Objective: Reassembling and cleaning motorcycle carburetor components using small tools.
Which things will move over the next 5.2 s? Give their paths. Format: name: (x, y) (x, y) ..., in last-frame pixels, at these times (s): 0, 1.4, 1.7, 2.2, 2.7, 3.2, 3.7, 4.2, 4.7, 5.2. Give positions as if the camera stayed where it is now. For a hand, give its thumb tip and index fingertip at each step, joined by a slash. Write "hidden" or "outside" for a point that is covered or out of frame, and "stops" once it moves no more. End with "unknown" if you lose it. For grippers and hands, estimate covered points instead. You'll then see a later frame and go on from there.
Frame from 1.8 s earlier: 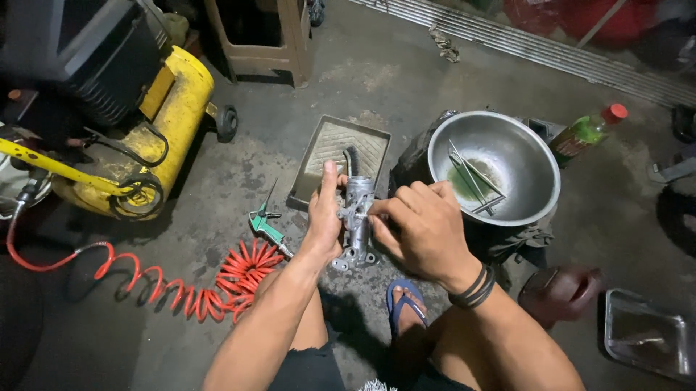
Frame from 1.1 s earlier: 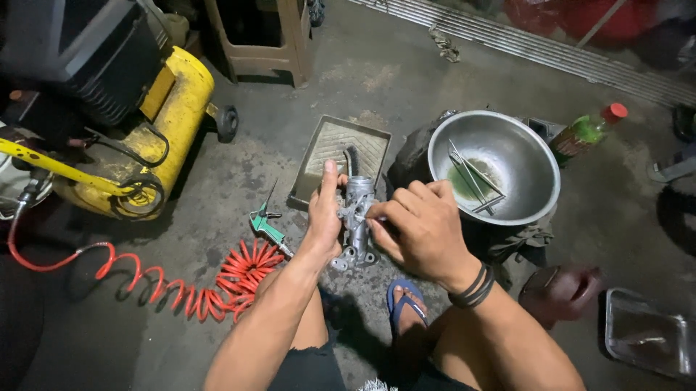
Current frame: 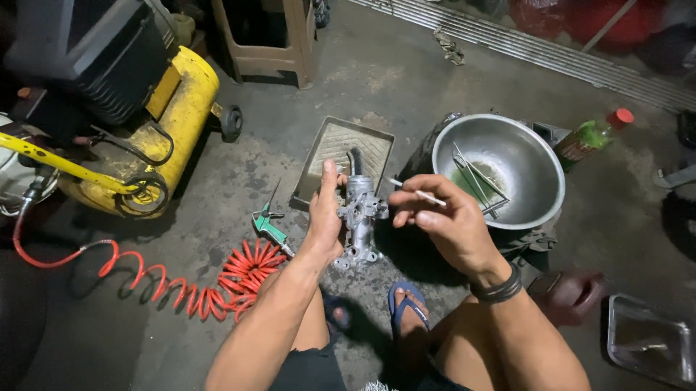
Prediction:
white cotton swab: (418, 192) hidden hidden hidden hidden hidden (374, 221) (375, 221) (377, 221) (383, 209)
left hand: (327, 161)/(350, 185) (331, 163)/(348, 184) (329, 164)/(346, 184) (335, 164)/(349, 182) (337, 164)/(348, 183) (337, 163)/(348, 180) (338, 164)/(347, 180) (346, 167)/(349, 181) (346, 164)/(351, 180) (340, 162)/(348, 176)
right hand: (420, 208)/(410, 190) (372, 213)/(372, 214) (371, 213)/(373, 214) (376, 212)/(377, 212) (372, 213)/(379, 215) (375, 217)/(377, 214) (374, 224)/(374, 211) (377, 220)/(379, 214) (383, 216)/(387, 213) (390, 211)/(389, 205)

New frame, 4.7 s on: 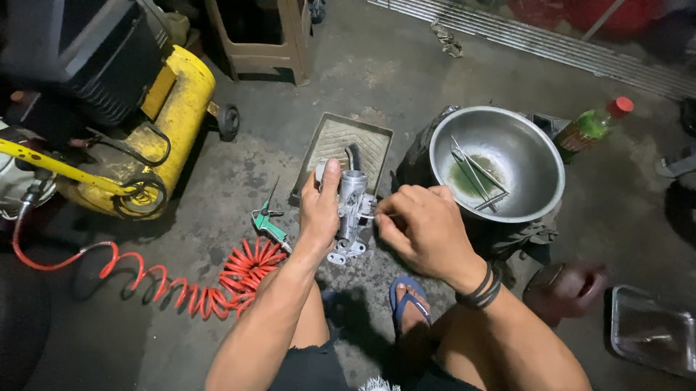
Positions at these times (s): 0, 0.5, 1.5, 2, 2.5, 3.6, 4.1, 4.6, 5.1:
white cotton swab: (374, 217) (380, 205) hidden hidden hidden hidden (375, 209) (393, 208) hidden

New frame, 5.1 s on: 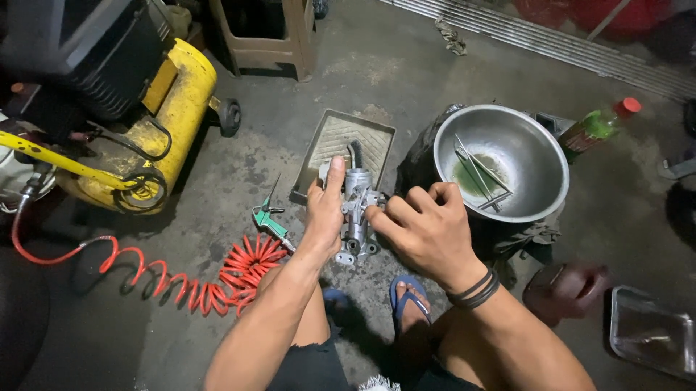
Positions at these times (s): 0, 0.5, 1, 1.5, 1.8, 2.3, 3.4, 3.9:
silver metal carburetor body: (356, 212) (357, 213) (356, 215) (357, 214) (356, 213) (356, 214) (360, 228) (308, 230)
white cotton swab: hidden hidden hidden hidden hidden (380, 209) (458, 158) (331, 224)
left hand: (343, 155)/(350, 170) (348, 160)/(355, 173) (351, 159)/(356, 169) (352, 161)/(359, 171) (334, 159)/(347, 176) (331, 158)/(349, 179) (325, 170)/(355, 189) (271, 192)/(303, 195)
right hand: (379, 206)/(376, 208) (378, 209)/(376, 201) (375, 208)/(380, 206) (375, 207)/(384, 211) (384, 208)/(391, 210) (388, 211)/(387, 205) (472, 164)/(468, 158) (360, 229)/(352, 222)

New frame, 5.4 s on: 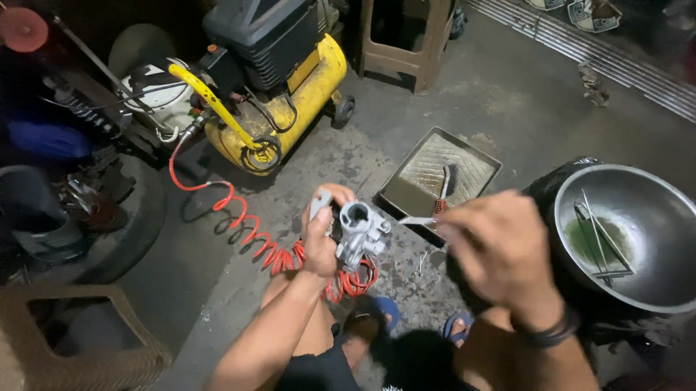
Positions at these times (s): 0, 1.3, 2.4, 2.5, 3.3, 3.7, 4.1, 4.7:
silver metal carburetor body: (357, 232) (477, 226) (476, 233) (478, 231) (467, 247) (463, 264) (479, 289) (490, 294)
white cotton swab: (420, 220) (587, 236) (658, 208) (664, 205) (542, 229) (533, 266) (505, 315) (499, 313)
left hand: (323, 210)/(342, 205) (464, 202)/(470, 207) (462, 203)/(471, 211) (466, 205)/(474, 214) (473, 181)/(488, 217) (457, 259)/(471, 257) (458, 298)/(504, 279) (485, 308)/(515, 288)
right hand: (442, 227)/(443, 221) (605, 237)/(605, 241) (667, 236)/(668, 236) (671, 227)/(675, 227) (565, 234)/(561, 228) (561, 284)/(556, 271) (530, 337)/(537, 326) (513, 329)/(512, 318)

